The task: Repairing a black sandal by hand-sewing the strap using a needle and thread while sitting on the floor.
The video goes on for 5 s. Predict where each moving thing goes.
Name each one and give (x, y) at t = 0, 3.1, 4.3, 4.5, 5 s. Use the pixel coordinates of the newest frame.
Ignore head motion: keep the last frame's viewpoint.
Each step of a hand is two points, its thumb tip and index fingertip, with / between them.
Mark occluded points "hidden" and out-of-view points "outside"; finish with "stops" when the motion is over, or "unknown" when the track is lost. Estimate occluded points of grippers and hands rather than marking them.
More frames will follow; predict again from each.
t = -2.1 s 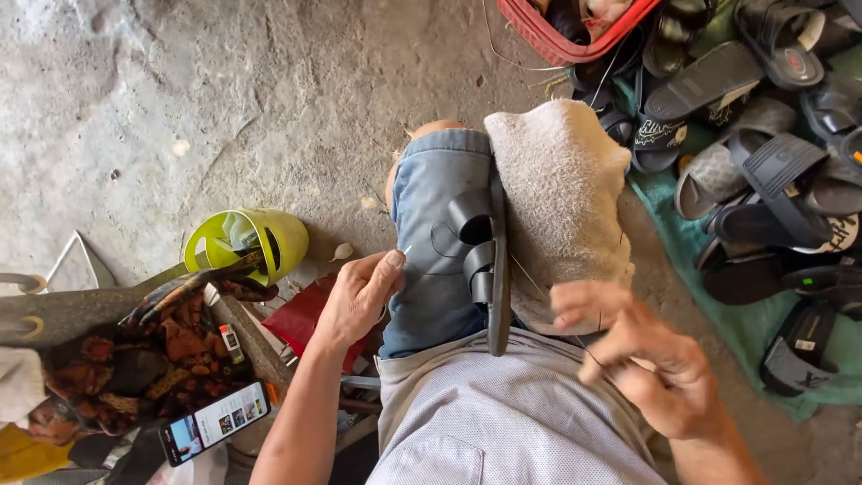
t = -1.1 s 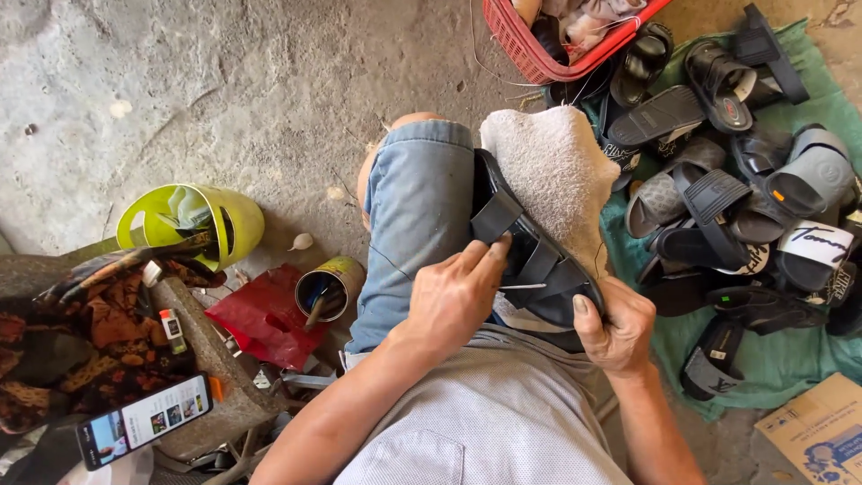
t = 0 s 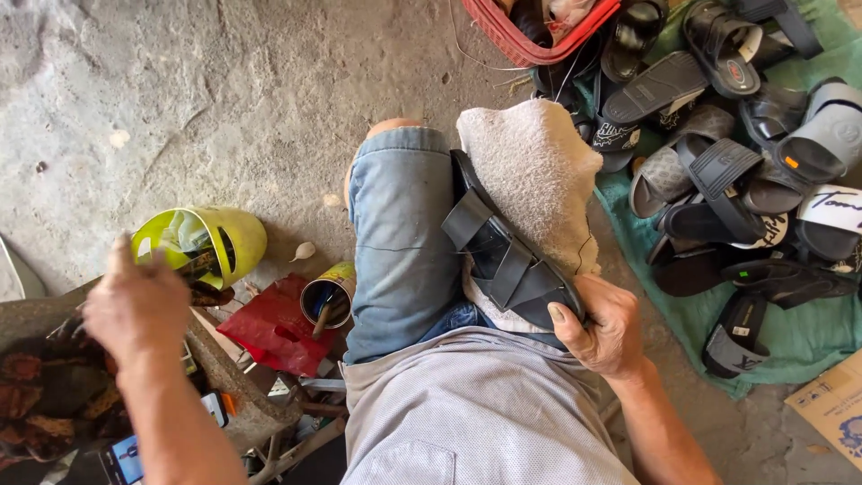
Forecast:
black two-strap sandal: (506, 252) hidden (573, 201) (571, 229) (548, 228)
sewing awl needle: hidden (459, 247) (562, 298) (575, 288) (568, 247)
left hand: (154, 256)/(122, 234) (445, 278)/(453, 251) (517, 333)/(552, 305) (528, 325)/(563, 295) (534, 289)/(558, 247)

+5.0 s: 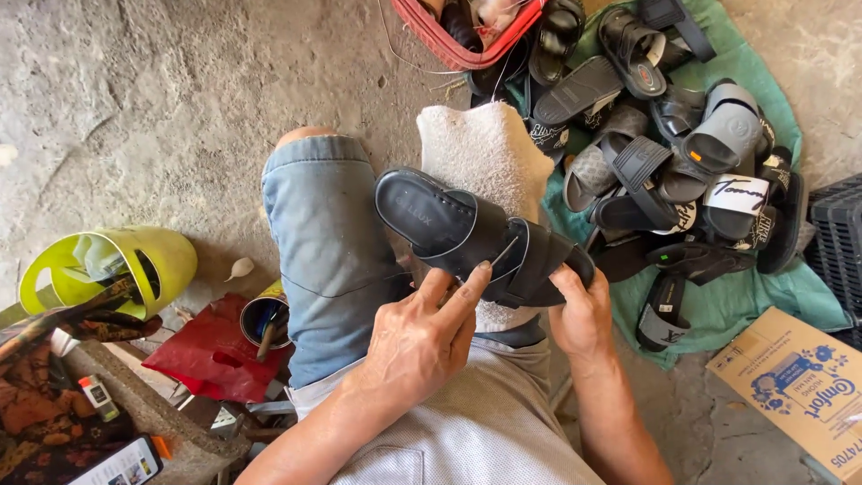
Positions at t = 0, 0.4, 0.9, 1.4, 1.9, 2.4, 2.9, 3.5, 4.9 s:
black two-strap sandal: (478, 240) (476, 241) (475, 252) (451, 290) (455, 291) (455, 289) (439, 305) (426, 294) (379, 295)
sewing awl needle: (493, 261) (493, 254) (484, 260) (459, 262) (437, 264) (445, 264) (422, 277) (392, 293) (303, 302)
dark sewing thread: hidden hidden hidden (560, 289) (563, 292) (550, 294) (506, 326) hidden (523, 256)
left hand: (464, 304)/(483, 262) (465, 298)/(487, 257) (451, 299)/(483, 262) (397, 320)/(434, 294) (404, 314)/(443, 293) (414, 304)/(459, 284) (404, 316)/(427, 292) (396, 306)/(410, 286) (295, 290)/(280, 328)
right hand: (556, 270)/(545, 252) (553, 272)/(542, 258) (530, 286)/(525, 275) (486, 343)/(498, 297) (487, 349)/(499, 299) (485, 344)/(493, 298) (474, 381)/(480, 317) (478, 292)/(468, 278) (444, 300)/(422, 273)

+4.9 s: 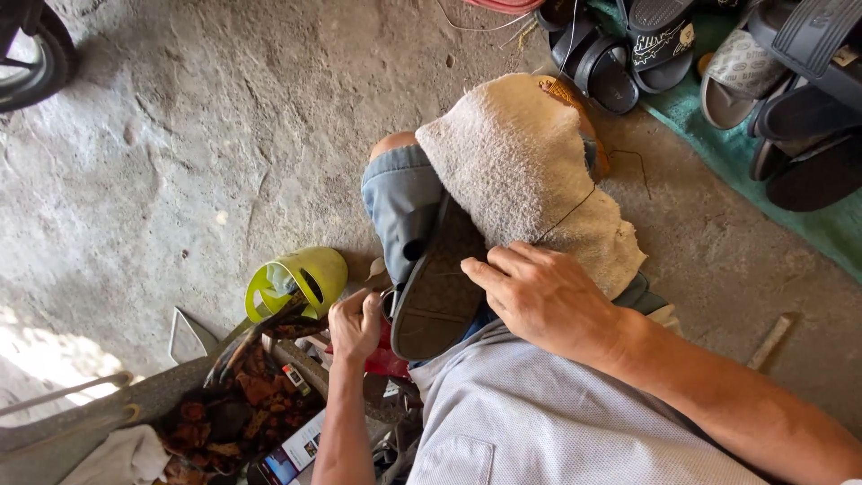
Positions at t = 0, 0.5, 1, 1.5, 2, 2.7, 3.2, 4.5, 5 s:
black two-strap sandal: (436, 280) (453, 257) (476, 238) (500, 217) (511, 212) (504, 217) (490, 237) hidden hidden
sewing awl needle: (381, 295) (396, 275) (427, 295) (477, 242) (436, 334) (433, 344) (431, 353) (460, 281) (476, 263)
dark sewing thread: (566, 216) (457, 253) (371, 283) (397, 277) (416, 267) (393, 263) (537, 212) stops
left hand: (368, 287)/(370, 318) (379, 276)/(400, 303) (423, 302)/(430, 267) (443, 267)/(445, 239) (324, 314)/(319, 306) (319, 280)/(288, 254) (442, 338)/(460, 316) (451, 295)/(464, 267) (472, 282)/(489, 248)
right hand: (486, 279)/(457, 257) (522, 348)/(506, 361) (526, 274)/(516, 239) (581, 238)/(562, 222) (574, 242)/(565, 235) (572, 247)/(569, 250) (526, 295)/(543, 278) unknown

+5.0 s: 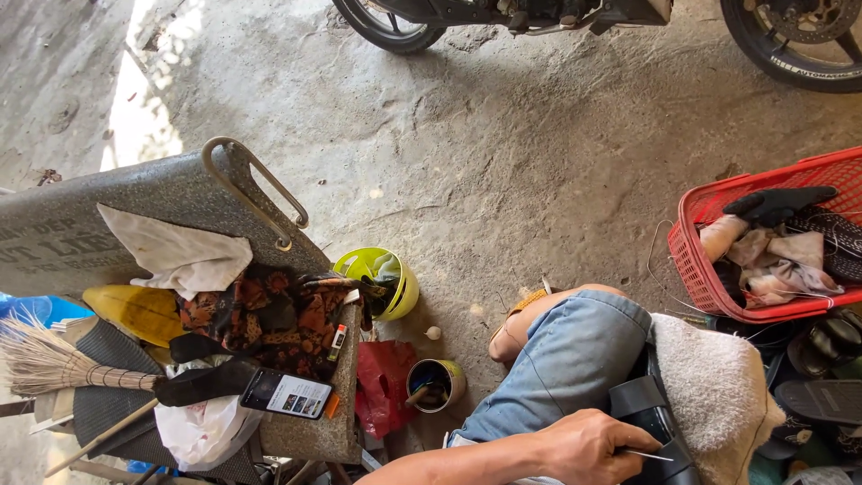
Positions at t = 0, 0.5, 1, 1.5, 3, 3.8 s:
black two-strap sandal: hidden (681, 472) (671, 482) (671, 463) (647, 456) (647, 470)
sewing awl needle: (638, 454) outside outside outside hidden (623, 437)
left hand: (628, 463)/(656, 456) outside/(664, 475) outside/(659, 483) outside/(694, 480) (609, 454)/(644, 448) (582, 454)/(612, 456)

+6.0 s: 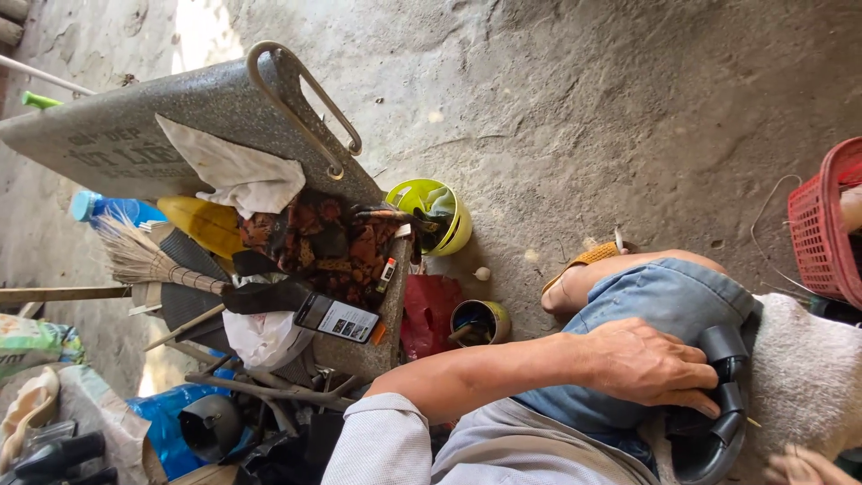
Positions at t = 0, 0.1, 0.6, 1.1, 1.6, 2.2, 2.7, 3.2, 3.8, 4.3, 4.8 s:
black two-strap sandal: (719, 397) (723, 399) (734, 414) (724, 418) (779, 420) (779, 420) (779, 416) (772, 404) (768, 419) (787, 426) (783, 421)
sewing awl needle: (749, 420) (753, 422) (760, 433) hidden hidden (661, 372) (715, 418) (768, 454) (611, 374) (493, 208) (669, 433)
dark sewing thread: hidden hidden hidden hidden hidden (794, 459) outside outside outside (600, 340) outside
left hand: (702, 414)/(688, 386) (705, 416)/(690, 388) (712, 424)/(692, 397) (693, 421)/(651, 387) (641, 376)/(585, 354) (667, 383)/(658, 377) (722, 407)/(682, 401) (760, 416)/(785, 410) (623, 400)/(611, 392) (487, 215)/(485, 202) (690, 421)/(709, 422)

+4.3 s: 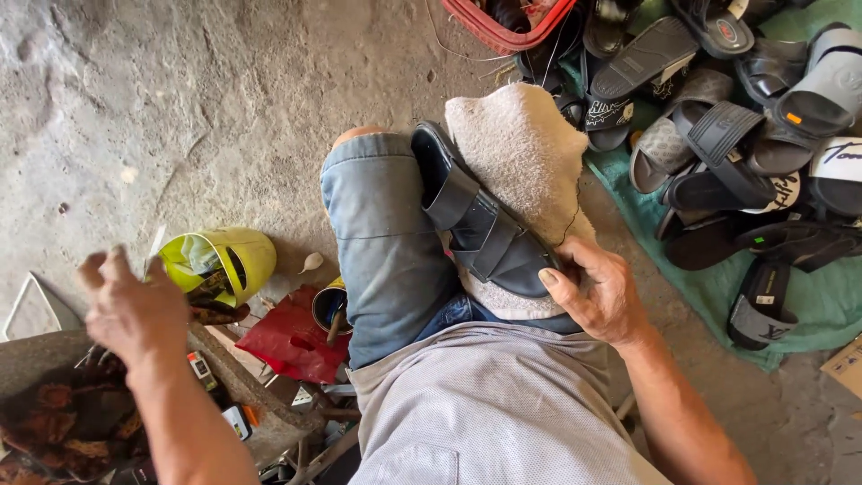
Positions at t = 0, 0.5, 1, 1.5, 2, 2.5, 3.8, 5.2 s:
black two-strap sandal: (482, 218) (472, 224) (455, 243) (439, 241) (445, 224) (434, 223) (438, 230) (452, 251)
sewing awl needle: (155, 245) (423, 314) (397, 314) (352, 246) (428, 262) (428, 255) (444, 252) (463, 251)
dark sewing thread: (377, 237) (569, 229) (557, 257) (525, 262) (368, 250) (368, 250) (368, 250) (540, 267)
left hand: (157, 259)/(137, 250) (428, 288)/(441, 271) (395, 296)/(422, 277) (342, 290)/(345, 253) (405, 308)/(428, 272) (407, 293)/(425, 256) (403, 292)/(438, 258) (430, 282)/(473, 265)
right hand: (547, 278)/(559, 282) (525, 288)/(533, 285) (757, 267)/(750, 321) (462, 323)/(495, 299) (489, 293)/(503, 280) (505, 276)/(472, 241) (482, 295)/(492, 252) (479, 291)/(482, 263)

